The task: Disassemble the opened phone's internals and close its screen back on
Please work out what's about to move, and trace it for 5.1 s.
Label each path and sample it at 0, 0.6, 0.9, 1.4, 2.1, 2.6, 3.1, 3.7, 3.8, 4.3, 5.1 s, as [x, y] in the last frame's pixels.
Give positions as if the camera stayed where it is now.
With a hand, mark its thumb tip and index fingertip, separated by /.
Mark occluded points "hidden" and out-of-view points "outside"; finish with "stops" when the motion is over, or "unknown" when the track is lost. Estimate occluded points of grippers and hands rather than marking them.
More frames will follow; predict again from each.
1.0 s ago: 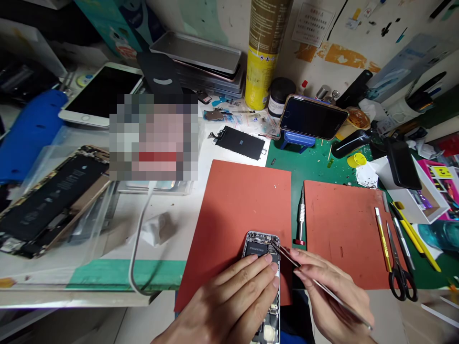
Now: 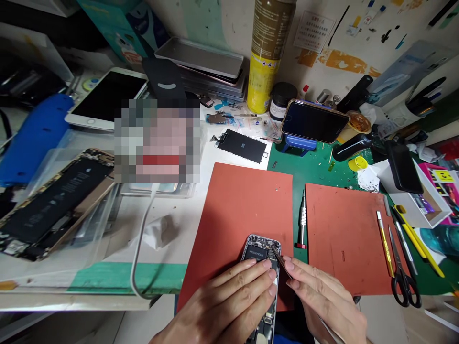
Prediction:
opened phone with exposed battery: [260, 290] [259, 290] [259, 289] [259, 289] [259, 287] [259, 286] [259, 286] [260, 285] [259, 285] [260, 286] [261, 301]
metal tweezers: [307, 301] [281, 267] [278, 263] [277, 262] [277, 261] [276, 261] [276, 261] [276, 262] [276, 262] [276, 262] [321, 297]
left hand: [252, 321]/[277, 292] [257, 334]/[275, 295] [259, 333]/[277, 297] [248, 322]/[277, 293] [247, 316]/[276, 294] [246, 318]/[277, 293] [244, 316]/[277, 293] [247, 311]/[278, 294] [244, 311]/[278, 295] [245, 313]/[276, 293] outside/[279, 291]
right hand: [298, 288]/[287, 281] [294, 294]/[277, 290] [287, 293]/[274, 292] [288, 292]/[272, 290] [284, 293]/[272, 290] [285, 291]/[272, 288] [287, 291]/[273, 286] [292, 294]/[278, 286] [295, 295]/[279, 286] [294, 295]/[276, 288] [306, 297]/[287, 292]

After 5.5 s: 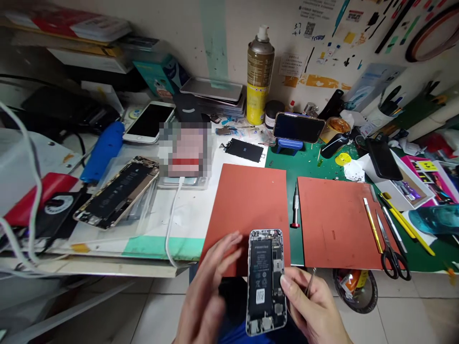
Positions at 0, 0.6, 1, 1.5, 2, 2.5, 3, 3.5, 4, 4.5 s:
opened phone with exposed battery: [266, 281] [258, 309] [255, 314] [255, 311] [255, 311] [255, 313] [255, 312] [254, 311] [265, 246] [260, 231]
metal tweezers: [310, 285] [305, 313] [302, 319] [303, 318] [302, 317] [302, 319] [301, 318] [300, 317] [304, 253] [317, 221]
left hand: [229, 298]/[240, 240] [260, 271]/[262, 255] [262, 268]/[262, 261] [263, 265]/[263, 261] [263, 261]/[263, 259] [264, 261]/[264, 262] [265, 264]/[263, 262] [265, 261]/[264, 263] [222, 258]/[234, 251] [260, 272]/[262, 226]
right hand: [280, 273]/[268, 289] [274, 303]/[275, 335] [271, 309]/[265, 334] [271, 308]/[265, 334] [269, 307]/[257, 322] [270, 308]/[255, 316] [268, 307]/[256, 315] [268, 308]/[254, 317] [278, 246]/[276, 266] [308, 222]/[305, 226]

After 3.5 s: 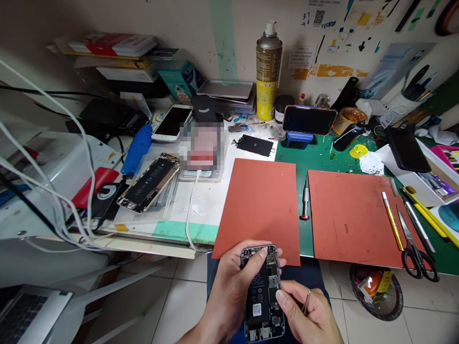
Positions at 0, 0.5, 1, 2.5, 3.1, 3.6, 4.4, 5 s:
opened phone with exposed battery: [263, 292] [273, 233] [268, 221] stops
metal tweezers: [307, 301] [310, 239] [325, 211] hidden [358, 203] stops
silver screwdriver with red cap: [306, 198] [306, 198] [306, 198] [313, 187] [315, 163] [314, 163] [280, 194] [283, 199]
left hand: [272, 246]/[272, 249] [232, 240]/[243, 236] [268, 258]/[270, 215] [281, 251]/[276, 200] [273, 238]/[274, 201] unknown
right hand: [275, 290]/[263, 299] [285, 232]/[283, 252] [316, 212]/[314, 217] [304, 189]/[312, 187] [308, 155]/[322, 141] [308, 155]/[321, 143] [269, 182]/[281, 178] [272, 197]/[281, 184]

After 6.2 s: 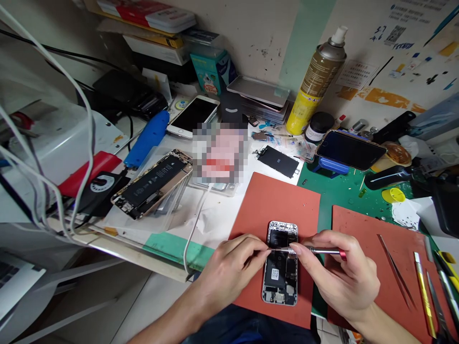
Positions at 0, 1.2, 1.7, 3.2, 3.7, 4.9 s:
silver screwdriver with red cap: [308, 249] [321, 225] [312, 227] [310, 220] [327, 221] [305, 235]
left hand: [266, 248]/[267, 256] [277, 271]/[286, 255] [282, 270]/[285, 256] [278, 271]/[285, 257] [277, 270]/[286, 256] [266, 252]/[269, 256]
right hand: [296, 246]/[311, 243] [312, 215]/[322, 219] [306, 227]/[303, 223] [303, 216]/[301, 220] [323, 215]/[320, 211] [303, 224]/[312, 226]

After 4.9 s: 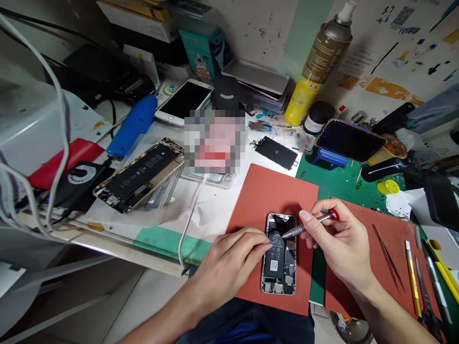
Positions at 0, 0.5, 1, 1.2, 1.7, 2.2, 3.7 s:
silver screwdriver with red cap: [305, 226] [312, 237] [310, 240] [310, 240] [322, 224] [322, 220] [308, 217]
left hand: [265, 244]/[268, 248] [265, 242]/[267, 247] [264, 243]/[266, 249] [265, 243]/[266, 249] [271, 249]/[270, 241] [273, 261]/[280, 260] [276, 263]/[282, 254]
right hand: [303, 215]/[312, 217] [305, 230]/[317, 232] [305, 232]/[314, 234] [304, 235]/[312, 234] [317, 218]/[330, 220] [316, 215]/[322, 217] [301, 216]/[295, 215]

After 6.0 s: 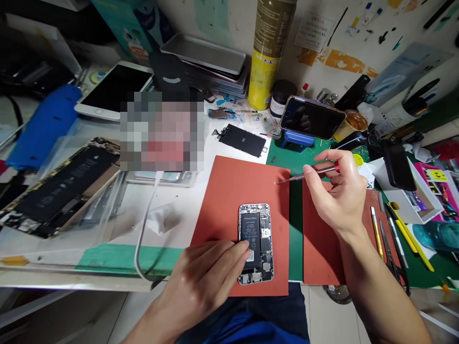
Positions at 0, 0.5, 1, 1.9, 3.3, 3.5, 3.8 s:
silver screwdriver with red cap: [308, 175] [324, 200] [286, 204] [279, 203] [281, 204] [326, 213] [297, 215]
left hand: [238, 255]/[249, 253] [253, 266]/[257, 250] [266, 276]/[260, 239] [263, 271]/[260, 239] [263, 270]/[258, 241] [263, 272]/[261, 239] [261, 270]/[263, 239]
right hand: [305, 168]/[315, 162] [317, 203]/[327, 201] [287, 208]/[287, 190] [280, 205]/[279, 191] [279, 201]/[279, 208] [314, 214]/[320, 224] [298, 226]/[290, 226]

